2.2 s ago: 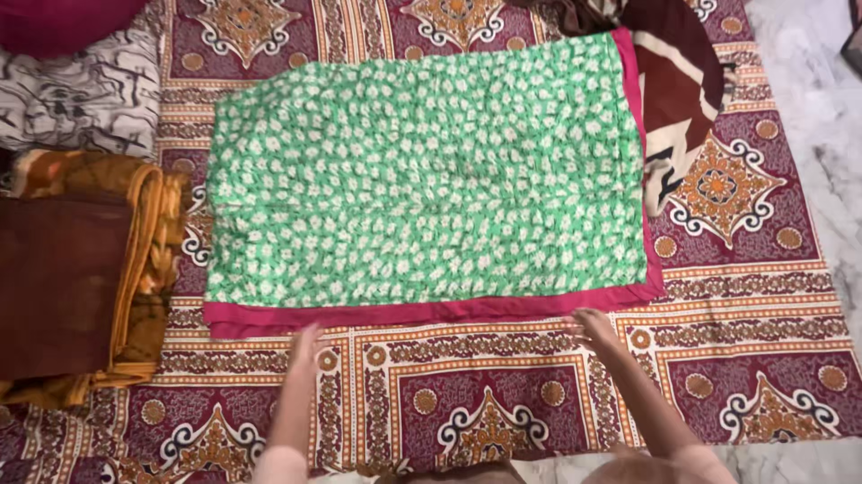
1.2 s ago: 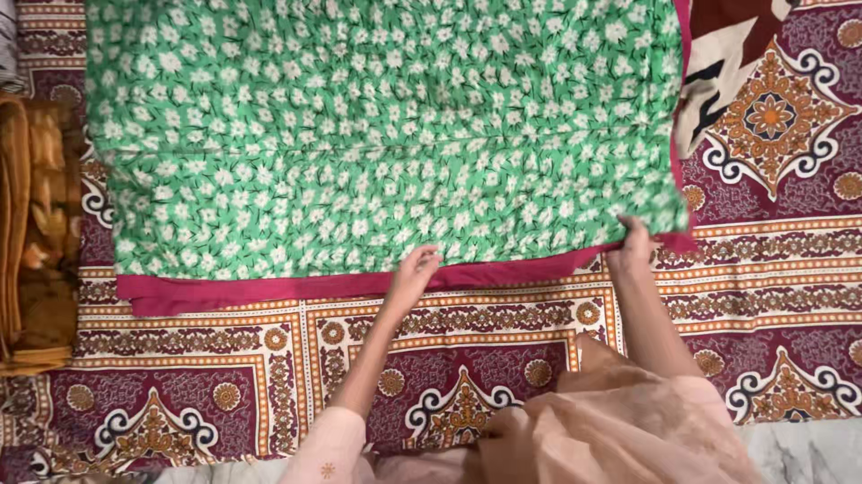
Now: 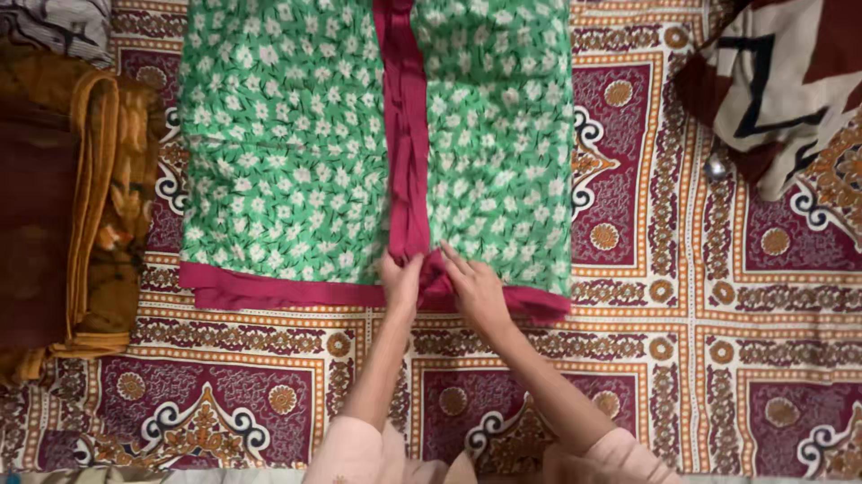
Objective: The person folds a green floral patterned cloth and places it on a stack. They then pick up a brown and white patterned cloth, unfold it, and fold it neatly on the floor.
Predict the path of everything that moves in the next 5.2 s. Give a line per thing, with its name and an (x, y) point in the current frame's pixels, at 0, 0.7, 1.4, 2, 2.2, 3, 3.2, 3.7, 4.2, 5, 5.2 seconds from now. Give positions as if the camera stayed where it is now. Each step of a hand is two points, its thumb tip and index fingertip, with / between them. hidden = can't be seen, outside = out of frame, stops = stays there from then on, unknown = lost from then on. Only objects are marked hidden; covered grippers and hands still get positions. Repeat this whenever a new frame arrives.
green floral cloth with pink border: (377, 151) (396, 147) (370, 146) (413, 128) (374, 125) (351, 144) (350, 140) (345, 143) (429, 179) (463, 186) (470, 186)
left hand: (421, 252)/(405, 236) (470, 236)/(466, 198) (454, 229)/(455, 197) (418, 207)/(426, 186) (361, 175)/(355, 151) (282, 218)/(250, 209) (279, 217)/(255, 216) (275, 219)/(256, 224) (419, 308)/(421, 308) (360, 217)/(356, 210) (359, 214)/(353, 207)
right hand: (458, 284)/(445, 256) (498, 207)/(510, 168) (533, 218)/(575, 217) (487, 194)/(517, 183) (372, 205)/(384, 180) (416, 197)/(445, 189) (414, 223)/(454, 204) (411, 243)/(429, 228) (558, 233)/(561, 199) (445, 303)/(443, 261) (469, 293)/(446, 261)

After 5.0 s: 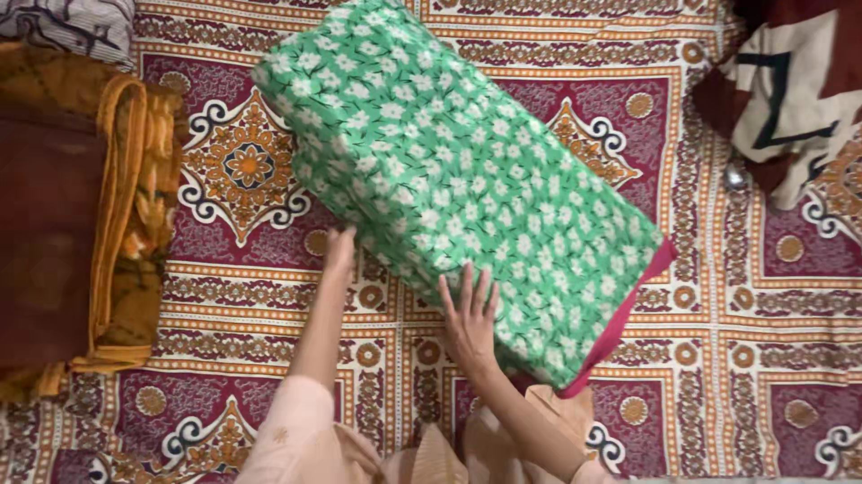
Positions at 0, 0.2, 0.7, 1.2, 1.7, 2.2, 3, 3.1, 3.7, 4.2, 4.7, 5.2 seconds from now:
green floral cloth with pink border: (465, 195) (473, 195) (539, 186) (511, 179) (536, 166) (517, 172) (493, 155) (500, 145) (494, 166) (462, 194) (444, 191) (460, 207)
left hand: (354, 225)/(349, 217) (353, 222)/(345, 215) (417, 278)/(408, 254) (361, 236)/(334, 222) (391, 203)/(367, 198) (326, 218)/(333, 222) (320, 193)/(310, 184) (311, 197)/(301, 184) (282, 213)/(268, 149) (279, 294)/(268, 304) (260, 245)/(200, 227) (266, 300)/(242, 277)
right hand: (448, 317)/(448, 272) (473, 306)/(451, 272) (590, 287)/(567, 249) (462, 283)/(412, 255) (480, 179)/(454, 163) (483, 257)/(452, 232) (609, 258)/(607, 245) (637, 242)/(651, 219) (622, 232)/(636, 208) (585, 285)/(583, 277) (532, 262)/(530, 204) (555, 272)/(529, 241)

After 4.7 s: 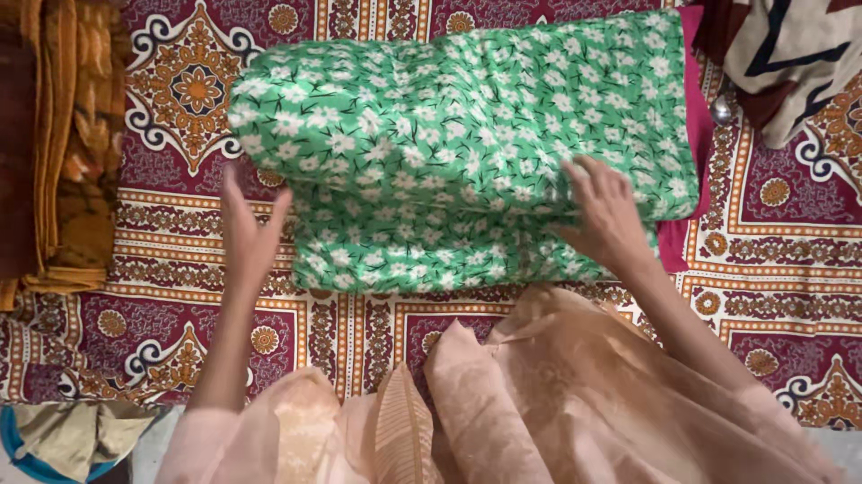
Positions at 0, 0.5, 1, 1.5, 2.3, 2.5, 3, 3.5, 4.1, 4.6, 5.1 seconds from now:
green floral cloth with pink border: (471, 155) (488, 170) (484, 193) (484, 193) (489, 197) (486, 210) (518, 204) (509, 238) outside (103, 103) (41, 179)
left hand: (286, 191)/(226, 168) (291, 247)/(265, 224) (309, 232)/(289, 210) (376, 224)/(341, 191) (334, 204)/(313, 203) (330, 210)/(309, 233) (367, 211)/(346, 206) (368, 303)/(345, 283) (32, 328)/(35, 337) (76, 275)/(87, 273) (139, 342)/(13, 341)
right hand: (562, 229)/(569, 167) (584, 242)/(562, 207) (550, 218)/(554, 188) (534, 235)/(552, 200) (665, 210)/(682, 208) (661, 223)/(673, 220) (681, 218)/(683, 212) (645, 265)/(674, 228) outside (231, 211)/(195, 152) (495, 226)/(492, 171)

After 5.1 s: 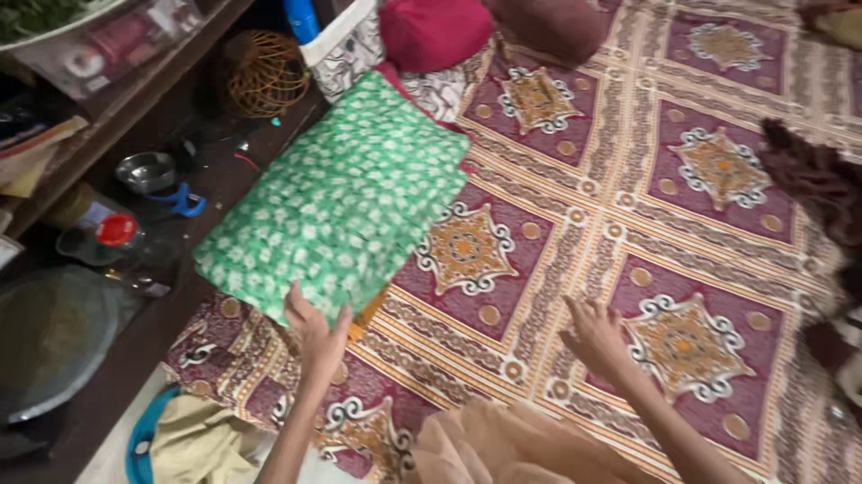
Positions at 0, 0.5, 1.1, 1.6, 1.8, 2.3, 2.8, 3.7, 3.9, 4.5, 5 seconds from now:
steel spoon: (791, 402) (791, 402) (791, 402) (791, 402) (791, 402) (791, 402) (791, 402) (781, 429) (810, 450) outside outside
left hand: (352, 305)/(296, 279) (450, 463)/(419, 420) outside/(563, 474) outside outside outside outside outside/(751, 482) outside/(761, 476) outside outside
right hand: (562, 335)/(567, 297) (732, 441)/(726, 415) outside outside outside outside outside (806, 473)/(793, 451) outside/(816, 457) outside outside

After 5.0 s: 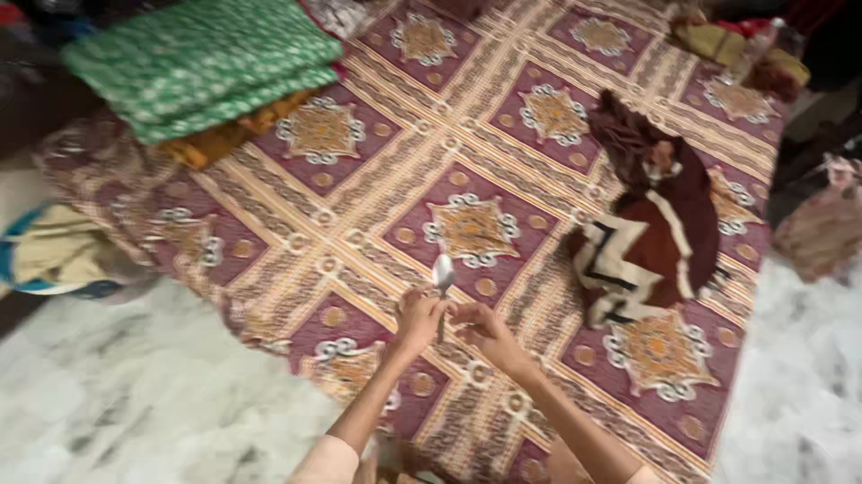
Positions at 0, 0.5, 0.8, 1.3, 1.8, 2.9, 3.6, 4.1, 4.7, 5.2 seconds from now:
steel spoon: (443, 282) (328, 246) (298, 222) (241, 135) outside hidden hidden hidden hidden hidden
left hand: (447, 301)/(451, 306) (341, 269)/(350, 272) (316, 242)/(322, 242) (256, 149)/(270, 160) (178, 89)/(195, 95) (107, 9)/outside (234, 88)/(233, 41) (261, 158)/(259, 109) (273, 228)/(269, 174) (326, 272)/(330, 216)
right hand: (462, 330)/(458, 311) (342, 308)/(351, 272) (323, 283)/(324, 264) (270, 183)/(266, 173) (183, 47)/(170, 28) outside (277, 75)/(281, 45) (364, 173)/(371, 143) (404, 252)/(411, 217) (469, 334)/(487, 315)

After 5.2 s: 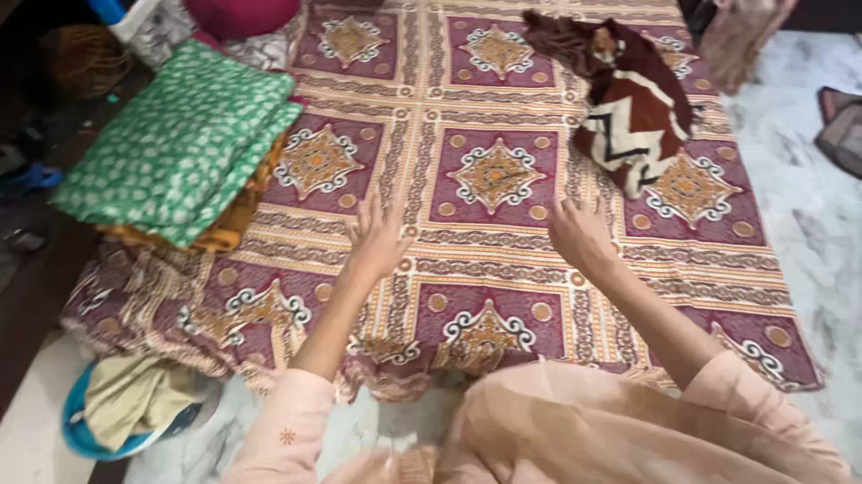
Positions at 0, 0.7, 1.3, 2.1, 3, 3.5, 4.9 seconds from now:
brown and white zigzag cloth: (630, 105) (630, 105) (630, 105) (636, 102) (540, 156) (498, 183) (504, 187)
left hand: (413, 239)/(393, 191) (525, 197)/(507, 153) (574, 188)/(559, 145) (559, 200)/(558, 167) (458, 220)/(461, 214) (397, 175)/(409, 175) (471, 223)/(444, 184)
right hand: (553, 225)/(558, 204) (656, 191)/(662, 178) (646, 199)/(662, 170) (623, 177)/(631, 175) (517, 186)/(503, 164) (515, 208)/(514, 208) (553, 203)/(594, 193)

